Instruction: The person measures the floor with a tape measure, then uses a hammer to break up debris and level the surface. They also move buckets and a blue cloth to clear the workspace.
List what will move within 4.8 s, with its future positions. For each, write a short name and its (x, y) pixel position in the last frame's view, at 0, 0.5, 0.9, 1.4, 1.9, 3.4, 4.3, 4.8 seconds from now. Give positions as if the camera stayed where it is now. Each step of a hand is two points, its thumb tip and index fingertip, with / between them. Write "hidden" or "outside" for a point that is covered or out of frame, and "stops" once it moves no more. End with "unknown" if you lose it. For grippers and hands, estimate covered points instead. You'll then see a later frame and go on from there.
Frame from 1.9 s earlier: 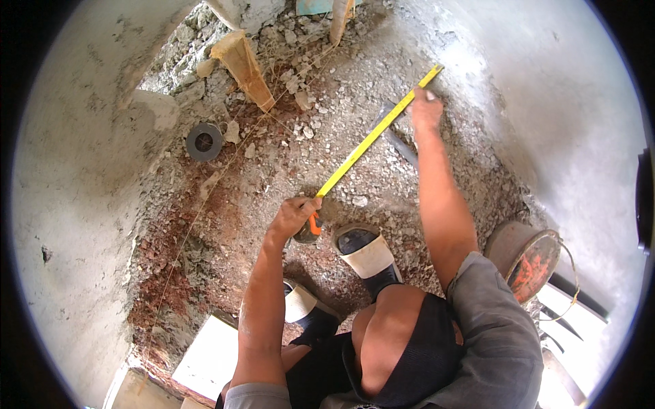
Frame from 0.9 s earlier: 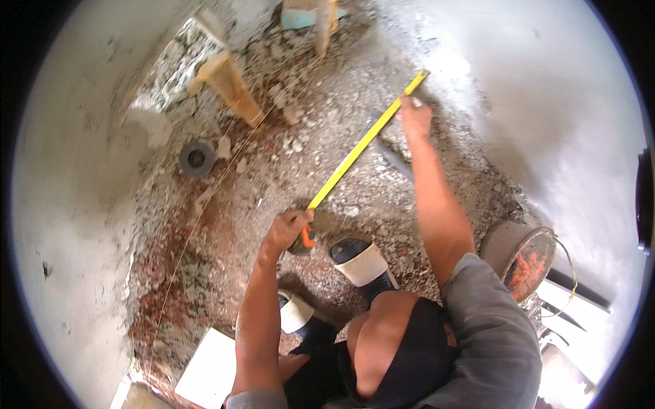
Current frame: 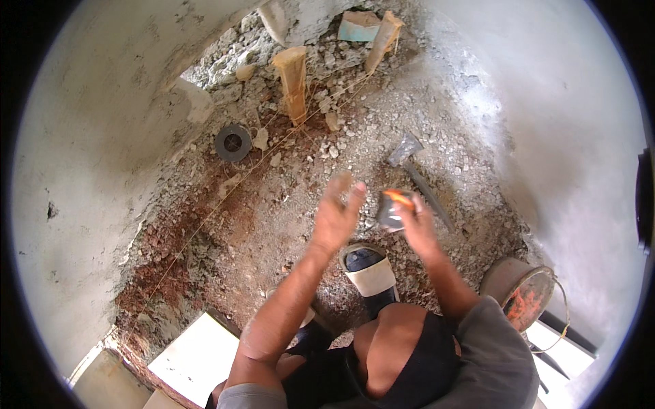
orange and black tape measure with yellow blade: (394, 208) (417, 221) (291, 256) (292, 277) (313, 243) (383, 169) (373, 167) (390, 165)
left hand: (357, 182)/(344, 175) (231, 164)/(227, 158) (279, 255)/(294, 247) (288, 271)/(288, 273) (218, 282)/(218, 279) (211, 306)/(217, 301) (209, 307)/(213, 300) (218, 305)/(223, 299)
right hand: (395, 206)/(394, 194) (411, 222)/(418, 211) (302, 266)/(291, 236) (296, 288)/(285, 260) (352, 234)/(332, 209) (388, 183)/(373, 170) (377, 186)/(362, 173) (417, 160)/(397, 149)

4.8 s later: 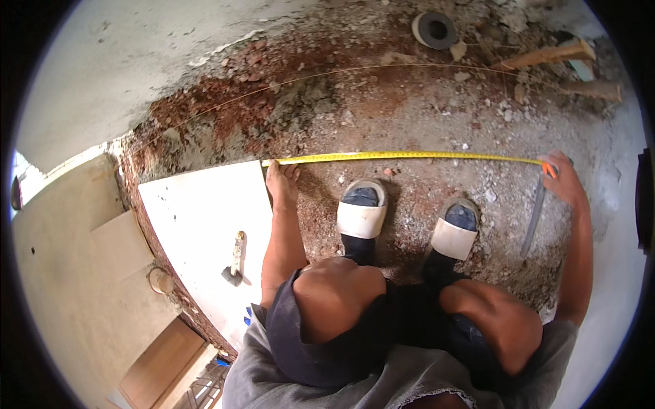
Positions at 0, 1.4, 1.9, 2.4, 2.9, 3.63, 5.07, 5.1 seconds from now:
orange and black tape measure with yellow blade: (549, 169) (522, 161) (499, 198) (557, 233) (552, 236) (544, 240) stops
metal hatchet hammer with dark handle: (535, 213) (535, 213) (535, 213) (535, 213) (535, 213) (538, 202) (611, 122) (613, 121)
left hand: (271, 162)/(279, 159) (257, 157)/(266, 153) (367, 141)/(378, 149) (494, 32)/(467, 4) (577, 64)/(573, 49) (574, 56)/(571, 59) (583, 66)/(572, 62) (584, 66)/(573, 62)
right hand: (550, 181)/(543, 159) (529, 181)/(525, 159) (494, 210)/(490, 186) (552, 229)/(557, 225) (535, 222)/(542, 224) (530, 220)/(538, 221) (612, 139)/(615, 127) (614, 139)/(616, 127)

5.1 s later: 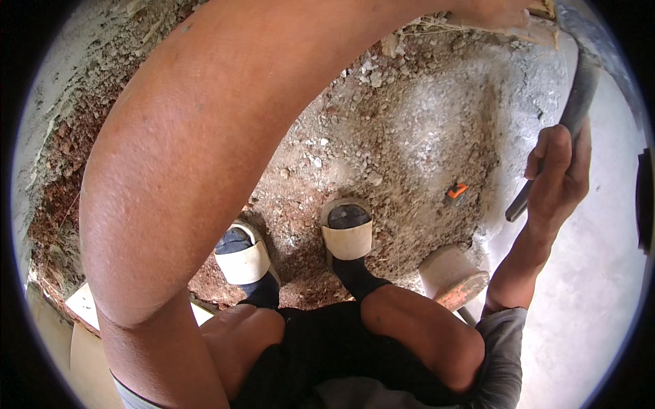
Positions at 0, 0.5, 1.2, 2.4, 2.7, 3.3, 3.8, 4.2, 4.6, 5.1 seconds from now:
metal hatchet hammer with dark handle: (574, 115) (570, 108) (446, 168) (597, 126) (607, 137) (617, 176) (579, 153) (453, 162) (444, 171) (444, 169)
left hand: (530, 22)/(503, 10) (527, 21)/(506, 8) (390, 56)/(365, 47) (510, 30)/(500, 10) (515, 32)/(503, 12) (517, 32)/(503, 14) (514, 32)/(502, 10) (415, 35)/(382, 11) (396, 58)/(371, 53) (383, 55)/(366, 52)
right hand: (566, 128)/(564, 101) (558, 117)/(559, 89) (441, 177)/(440, 185) (591, 147)/(576, 129) (606, 153)/(589, 132) (625, 187)/(605, 155) (570, 176)/(552, 156) (454, 174)/(447, 180) (441, 180)/(439, 195) (441, 177)/(439, 192)

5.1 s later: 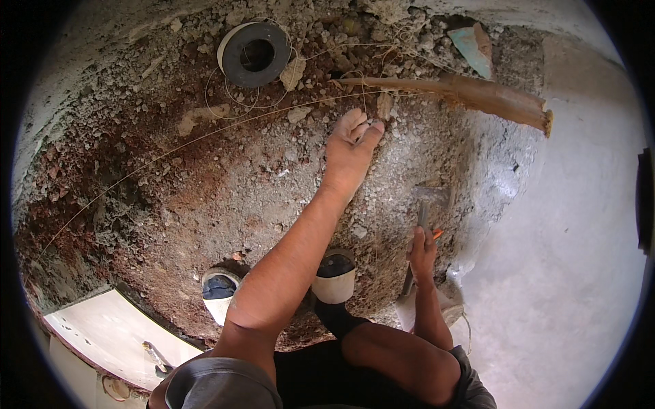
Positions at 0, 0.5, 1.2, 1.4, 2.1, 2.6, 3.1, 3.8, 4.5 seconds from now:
metal hatchet hammer with dark handle: (423, 223) (418, 223) (422, 232) (423, 231) (424, 232) (425, 232) (424, 231) (424, 231) (455, 265)
left hand: (380, 123)/(361, 114) (366, 117)/(359, 114) (365, 116)/(345, 102) (373, 113)/(362, 99) (363, 104)/(353, 105) (366, 111)/(365, 107) (374, 113)/(366, 104) (373, 113)/(354, 100) (346, 100)/(343, 96)
right hand: (420, 228)/(417, 241) (418, 228)/(410, 235) (407, 219)/(404, 225) (406, 219)/(403, 224) (406, 220)/(404, 225) (407, 220)/(404, 226) (406, 220)/(403, 226) (406, 220)/(404, 224) (399, 203)/(405, 193)

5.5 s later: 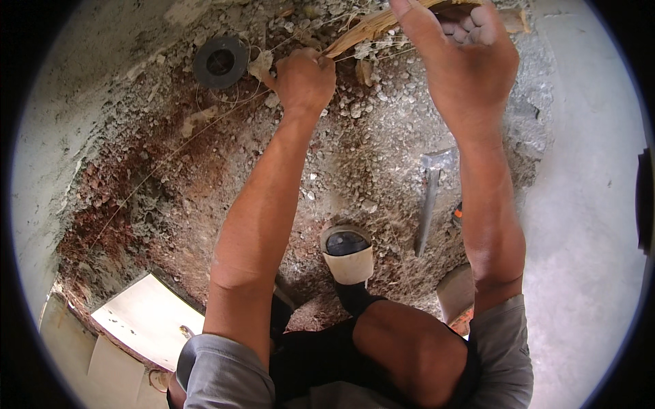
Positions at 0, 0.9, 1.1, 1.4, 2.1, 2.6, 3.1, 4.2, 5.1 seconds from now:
orange and black tape measure with yellow blade: (457, 214) (457, 214) (457, 214) (457, 214) (457, 214) (457, 214) (465, 207) (277, 281) (329, 247)
left hand: (324, 58)/(316, 59) (305, 75)/(302, 71) (337, 90)/(327, 85) (347, 87)/(340, 81) (348, 86)/(342, 81) (321, 97)/(319, 92) (230, 184)/(224, 166) (258, 263)/(253, 264) (169, 241)/(182, 236)
right hand: outside (449, 98)/(467, 86) (423, 152)/(433, 137) (422, 161)/(427, 145) (424, 163)/(429, 150) (419, 190)/(434, 186) (454, 203)/(468, 197) (285, 283)/(276, 235) (374, 206)/(364, 184)

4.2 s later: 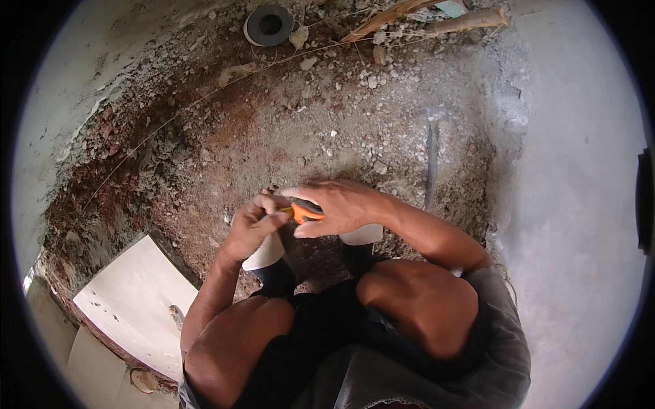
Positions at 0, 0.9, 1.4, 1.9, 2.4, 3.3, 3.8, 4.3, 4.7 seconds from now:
orange and black tape measure with yellow blade: (305, 212) (325, 194) (399, 164) (434, 133) (424, 130) (412, 152) (333, 177) (290, 219) (241, 226)
left hand: (277, 209)/(271, 212) (176, 199)/(189, 196) (166, 220)/(174, 215) (157, 229)/(162, 222) (152, 230)/(157, 222) (151, 229)/(158, 225) (267, 174)/(274, 176) (264, 183)/(285, 183) (232, 199)/(241, 209)
right hand: (305, 227)/(297, 183) (388, 162)/(378, 145) (443, 139)/(434, 121) (427, 143)/(418, 123) (414, 141)/(406, 120) (399, 164)/(390, 138) (286, 192)/(291, 142) (290, 202)/(289, 176) (427, 151)/(437, 149)

